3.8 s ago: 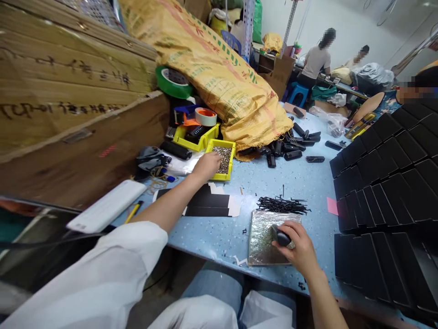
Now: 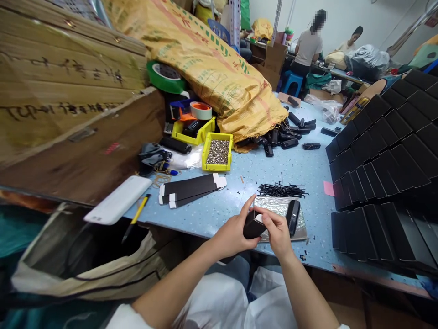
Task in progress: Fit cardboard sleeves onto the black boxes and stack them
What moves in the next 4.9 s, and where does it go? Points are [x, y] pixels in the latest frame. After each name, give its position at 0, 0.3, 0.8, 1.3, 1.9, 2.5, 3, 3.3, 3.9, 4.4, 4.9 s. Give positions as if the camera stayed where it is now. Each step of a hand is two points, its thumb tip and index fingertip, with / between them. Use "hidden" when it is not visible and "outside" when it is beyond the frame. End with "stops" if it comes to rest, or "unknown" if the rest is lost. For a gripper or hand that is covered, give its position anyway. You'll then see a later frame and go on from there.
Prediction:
black oblong plastic case: [293, 217] [293, 217] [293, 217] [293, 217] [276, 207] hidden hidden hidden hidden hidden hidden
black cardboard sleeve: [254, 226] [255, 225] [253, 226] [239, 233] [252, 208] [244, 204] [245, 210] [246, 208] outside hidden hidden
left hand: [258, 238]/[253, 195] [259, 236]/[256, 194] [257, 237]/[257, 198] [251, 224]/[246, 196] [246, 203]/[248, 201] [249, 215]/[244, 188] [253, 222]/[248, 196] [252, 218]/[243, 187] [269, 211]/[268, 198] [206, 187]/[202, 177] [207, 181]/[203, 172]
right hand: [263, 217]/[254, 211] [261, 219]/[255, 208] [260, 222]/[254, 212] [283, 226]/[270, 213] [262, 222]/[282, 204] [271, 178]/[271, 174] [251, 205]/[247, 195] [249, 210]/[244, 199] outside [304, 256]/[298, 246] [263, 191]/[261, 189]

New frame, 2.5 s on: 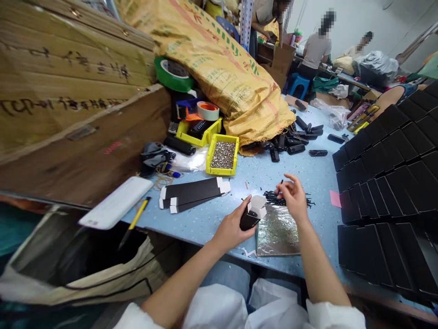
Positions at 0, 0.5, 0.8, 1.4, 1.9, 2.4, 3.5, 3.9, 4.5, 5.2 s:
black cardboard sleeve: [251, 215] [253, 223] [252, 220] outside hidden hidden hidden hidden hidden hidden
black oblong plastic case: hidden hidden hidden hidden hidden hidden [303, 216] [295, 214] [302, 222] [306, 237]
black cardboard sleeve: [197, 194] [197, 194] [197, 194] [197, 194] [197, 194] [202, 197] [204, 197] [204, 197] [204, 194] [241, 242]
left hand: [255, 226]/[251, 196] [258, 233]/[254, 204] [258, 229]/[249, 195] [278, 224]/[277, 209] [209, 191]/[205, 180] [212, 186]/[208, 176] [267, 214]/[266, 210] [268, 216]/[255, 213] [214, 204]/[211, 188] [250, 258]/[253, 233]
right hand: [279, 187]/[279, 182] [258, 217]/[253, 204] [257, 222]/[251, 209] outside [313, 275]/[308, 264] [270, 199]/[267, 196] [316, 211]/[311, 207] [313, 206]/[303, 206] [297, 217]/[295, 216] [251, 232]/[252, 227]

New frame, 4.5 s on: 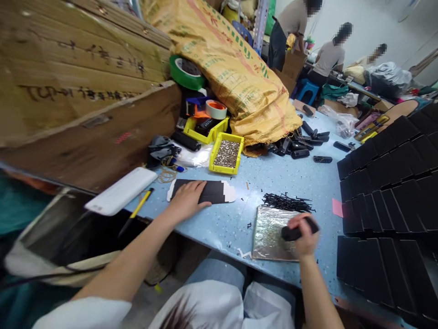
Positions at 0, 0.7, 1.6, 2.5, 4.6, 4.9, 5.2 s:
black oblong plastic case: [300, 229] [303, 245] [303, 245] [240, 226] hidden hidden hidden
black cardboard sleeve: [203, 192] [236, 244] [237, 255] [239, 223] hidden hidden hidden
black cardboard sleeve: hidden [199, 195] [199, 195] [199, 195] hidden [209, 192] [212, 194]
left hand: [212, 202]/[211, 186] [243, 262]/[248, 236] [249, 235]/[246, 204] [243, 231]/[239, 207] unknown
right hand: [295, 223]/[293, 222] [247, 235]/[248, 230] [285, 240]/[273, 224] [295, 193]/[292, 195] unknown

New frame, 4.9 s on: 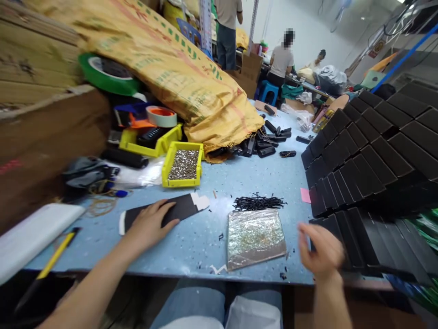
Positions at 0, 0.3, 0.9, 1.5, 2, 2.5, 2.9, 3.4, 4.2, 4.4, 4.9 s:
black oblong plastic case: [287, 154] [287, 153] [281, 151] [288, 213] [270, 239] [260, 243] [263, 230] [262, 230] [258, 229] [268, 235] [267, 240]
left hand: [177, 212]/[173, 201] [147, 208]/[144, 198] [181, 177]/[178, 170] [184, 169]/[190, 161] [174, 171]/[173, 166] unknown

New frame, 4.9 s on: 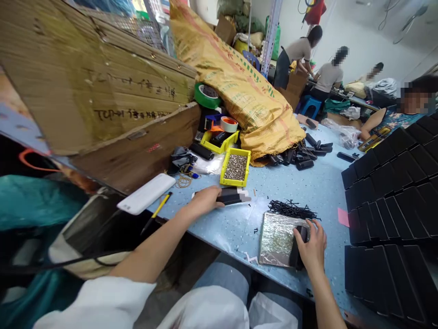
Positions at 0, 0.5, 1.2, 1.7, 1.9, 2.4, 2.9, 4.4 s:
black oblong plastic case: [299, 247] [300, 246] [300, 246] [305, 250] [286, 228] [244, 221] hidden hidden
black cardboard sleeve: [226, 196] [250, 241] [262, 240] [249, 216] [255, 222] [243, 223] [256, 219] outside
left hand: [226, 209]/[225, 200] [254, 262]/[258, 230] [269, 257]/[266, 212] [248, 205]/[250, 206] [252, 212]/[255, 216] [251, 230]/[242, 208] [259, 231]/[257, 206] [305, 249]/[305, 235]
right hand: [298, 229]/[305, 222] [258, 244]/[262, 244] [272, 242]/[265, 225] [306, 251]/[316, 236] [279, 243]/[294, 226] [293, 199]/[290, 200] [274, 216]/[280, 203] outside

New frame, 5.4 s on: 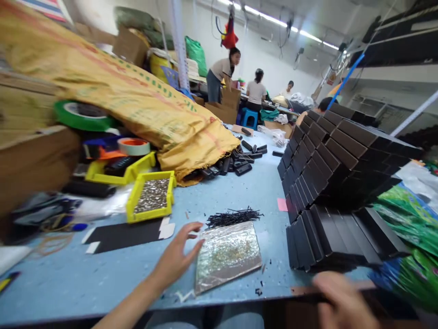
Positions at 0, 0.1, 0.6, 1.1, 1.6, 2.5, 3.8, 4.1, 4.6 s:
black oblong plastic case: [243, 169] [243, 169] [243, 169] [241, 190] [227, 251] [237, 231] [233, 236] [235, 252] [249, 248]
black cardboard sleeve: [127, 236] [127, 236] [127, 236] [127, 236] [127, 236] [127, 236] [127, 236] [127, 236] [127, 263]
left hand: [203, 241]/[203, 229] [154, 234]/[151, 228] [121, 254]/[122, 248] [150, 200]/[159, 199] [156, 198]/[158, 201] [204, 245]/[201, 246] [208, 253]/[201, 257] [164, 247]/[163, 238] [141, 266]/[142, 256]
right hand: [317, 289]/[317, 269] [240, 296]/[228, 279] [242, 177]/[240, 170] [238, 194]/[235, 187] [222, 256]/[220, 242] [244, 219]/[240, 219] [240, 221]/[237, 224] [224, 245]/[231, 244] [238, 245]/[246, 229]

